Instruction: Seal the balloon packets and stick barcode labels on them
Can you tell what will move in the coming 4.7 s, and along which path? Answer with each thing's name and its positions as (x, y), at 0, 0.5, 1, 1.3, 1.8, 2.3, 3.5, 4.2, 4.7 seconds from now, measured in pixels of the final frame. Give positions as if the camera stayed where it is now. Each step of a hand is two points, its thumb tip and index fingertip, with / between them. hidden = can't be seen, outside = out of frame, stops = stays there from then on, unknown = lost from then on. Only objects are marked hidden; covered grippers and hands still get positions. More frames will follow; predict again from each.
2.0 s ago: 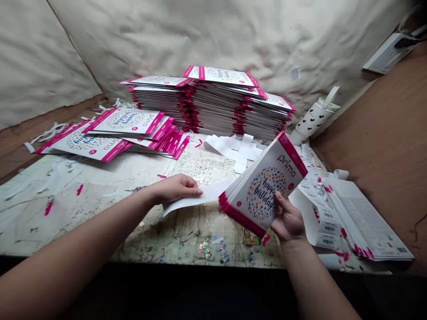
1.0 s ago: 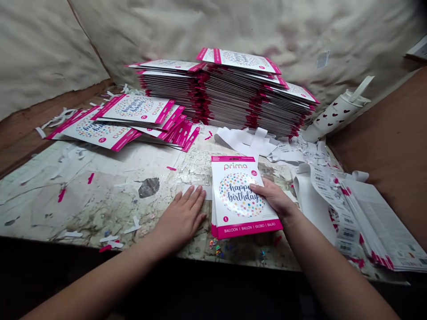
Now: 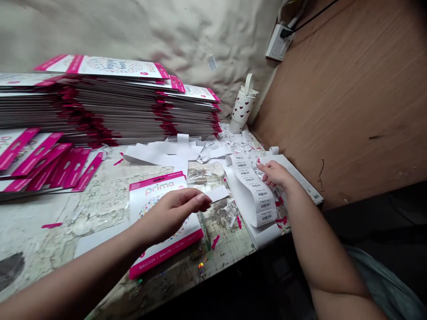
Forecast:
stack of birthday balloon packets: (162, 218) (162, 218) (162, 218) (162, 218) (162, 218) (162, 218) (159, 227) (158, 230) (164, 225)
white paper strip: (107, 238) (107, 238) (107, 238) (107, 238) (121, 235) (108, 235) (160, 214) (162, 215) (163, 215)
long sheet of barcode labels: (255, 188) (251, 180) (249, 178) (245, 174) (246, 193) stops
barcode label: hidden (260, 201) (260, 201) (268, 227) (197, 177) (205, 166) hidden hidden hidden
left hand: (208, 198)/(212, 208) (260, 190)/(261, 189) (263, 187)/(265, 183) (259, 179)/(263, 182) (107, 242)/(109, 222) (94, 242)/(77, 254) (162, 216)/(160, 220) (162, 222)/(165, 227) (171, 244)/(161, 219)
right hand: (258, 164)/(266, 171) (271, 195)/(274, 184) (275, 201)/(274, 196) (279, 233)/(277, 228) (214, 201)/(204, 175) (214, 191)/(215, 170) (178, 238)/(157, 206) (181, 239)/(157, 209) (186, 238)/(172, 205)

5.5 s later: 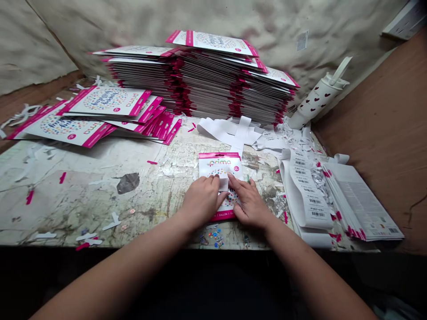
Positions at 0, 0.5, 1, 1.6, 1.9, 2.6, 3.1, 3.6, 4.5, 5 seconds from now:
stack of birthday balloon packets: (222, 188) (220, 188) (224, 189) (224, 185) (223, 186) (220, 186) (233, 171) (220, 184) (107, 178) outside
white paper strip: (223, 183) (220, 181) (224, 179) (225, 181) (218, 179) (219, 181) (230, 176) (221, 179) (125, 175) hidden
barcode label: hidden hidden hidden (247, 177) (224, 180) (223, 182) (234, 176) (211, 183) hidden hidden
left hand: (227, 193)/(219, 182) (210, 184)/(209, 187) (218, 186)/(218, 190) (231, 203)/(229, 186) (231, 204)/(230, 187) (229, 210)/(231, 193) (213, 189)/(203, 164) (207, 191)/(199, 167) (100, 198)/(118, 181) outside
right hand: (237, 207)/(229, 176) (237, 207)/(230, 175) (237, 206)/(229, 175) (242, 190)/(242, 166) (230, 176)/(237, 177) (226, 190)/(225, 176) (244, 187)/(255, 166) (230, 198)/(231, 176) (176, 241)/(177, 185) (197, 208)/(189, 186)

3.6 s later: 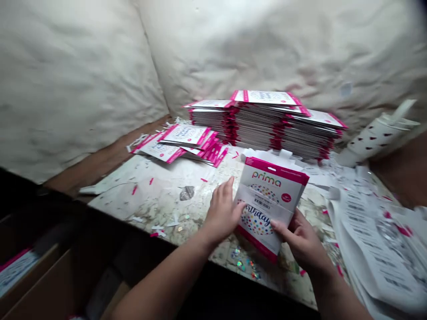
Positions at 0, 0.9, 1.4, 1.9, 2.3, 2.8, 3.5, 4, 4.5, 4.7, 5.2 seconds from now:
stack of birthday balloon packets: (266, 206) (196, 185) (100, 172) (117, 156) stops
white paper strip: (265, 202) (206, 184) hidden hidden hidden (113, 163) stops
barcode label: (263, 202) hidden hidden hidden hidden (115, 161) stops
white paper strip: hidden hidden hidden (268, 165) (258, 159) (228, 184) (218, 199) (252, 214) stops
stack of birthday balloon packets: (185, 134) (185, 134) (185, 134) (185, 134) (185, 134) (185, 134) (185, 134) (186, 133) (191, 131) (195, 124) (268, 152)
left hand: (253, 210)/(245, 188) (195, 196)/(198, 187) (111, 172)/(116, 168) (183, 165)/(182, 152) (242, 156)/(252, 151) (219, 189)/(226, 192) (222, 199)/(227, 204) (188, 153)/(191, 138) (186, 137)/(194, 132) (185, 133)/(189, 124) (261, 161)/(246, 135)
right hand: (273, 221)/(274, 201) (227, 246)/(234, 198) (240, 224)/(235, 202) (275, 174)/(275, 174) (251, 174)/(251, 169) (253, 195)/(244, 175) (246, 210)/(248, 177) (312, 217)/(312, 190) unknown

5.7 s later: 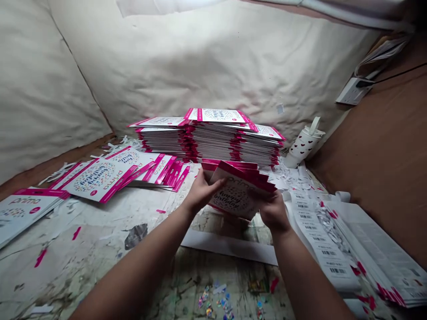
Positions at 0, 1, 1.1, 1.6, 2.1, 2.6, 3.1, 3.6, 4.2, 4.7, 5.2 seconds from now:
long sheet of barcode labels: (322, 240) (322, 240) (322, 240) (322, 240) (322, 240) (322, 240) (322, 240) (322, 240) (322, 240) (314, 225) (313, 224)
white paper strip: (223, 244) (223, 244) (223, 244) (223, 244) (223, 244) (223, 244) (209, 243) (185, 245) (221, 240) stops
stack of birthday balloon packets: (237, 189) (244, 185) (244, 185) (244, 188) (245, 193) (268, 234) (270, 228) (217, 247) (227, 246) stops
right hand: (250, 192)/(252, 181) (263, 182)/(274, 163) (269, 180)/(273, 168) (270, 180)/(272, 177) (249, 202)/(247, 182) (274, 222)/(264, 219) (279, 227)/(271, 224) (221, 237)/(226, 223) (320, 209)/(330, 209) (342, 235)/(347, 229) (348, 253)/(351, 254)

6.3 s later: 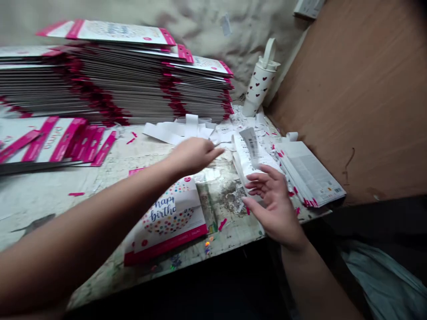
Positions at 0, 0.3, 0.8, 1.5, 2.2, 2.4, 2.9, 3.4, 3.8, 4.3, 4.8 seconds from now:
white paper strip: (104, 222) (102, 226) (56, 231) (123, 199) (141, 196) (146, 196) (145, 194) (152, 204) (142, 207) (155, 204) (151, 205)
stack of birthday balloon packets: (165, 213) (165, 213) (165, 213) (153, 217) (153, 215) (154, 215) (150, 216) (158, 209) (156, 211) (155, 211) (151, 213)
barcode label: (252, 189) (191, 175) hidden hidden hidden hidden hidden (166, 185) (161, 200) (181, 195) (158, 201)
left hand: (223, 155)/(211, 166) (100, 222)/(102, 205) (81, 223)/(75, 230) (147, 204)/(142, 207) (157, 202)/(157, 200) (164, 200)/(162, 200) (160, 205)/(163, 209) (178, 245)/(167, 212) (178, 243)/(166, 213) stops
right hand: (248, 201)/(259, 169) (195, 211)/(193, 167) (206, 190)/(215, 161) (173, 225)/(156, 190) (174, 224)/(159, 195) (174, 224)/(160, 193) (171, 226)/(158, 199) (180, 209)/(169, 181) (162, 198)/(179, 195) (187, 190)/(188, 182) (163, 193)/(177, 181)

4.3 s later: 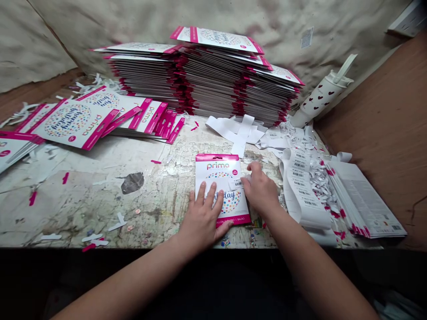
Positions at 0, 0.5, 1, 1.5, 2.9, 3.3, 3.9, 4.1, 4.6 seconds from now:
white paper strip: (218, 184) (214, 184) (211, 183) (214, 181) outside stops
stack of birthday balloon packets: (222, 189) (221, 190) (221, 191) (223, 190) outside stops
barcode label: (236, 182) (225, 182) (225, 183) (225, 182) outside stops
white paper strip: hidden hidden hidden (230, 131) (230, 131) (230, 131) (215, 128) (202, 145) (188, 162)
right hand: (242, 179)/(244, 173) (233, 176)/(240, 169) (234, 183)/(233, 176) (209, 151)/(213, 155) (249, 138)/(245, 135) (235, 144)/(238, 136) (211, 110)/(216, 126) (191, 124)/(199, 142) (188, 171)/(192, 162)

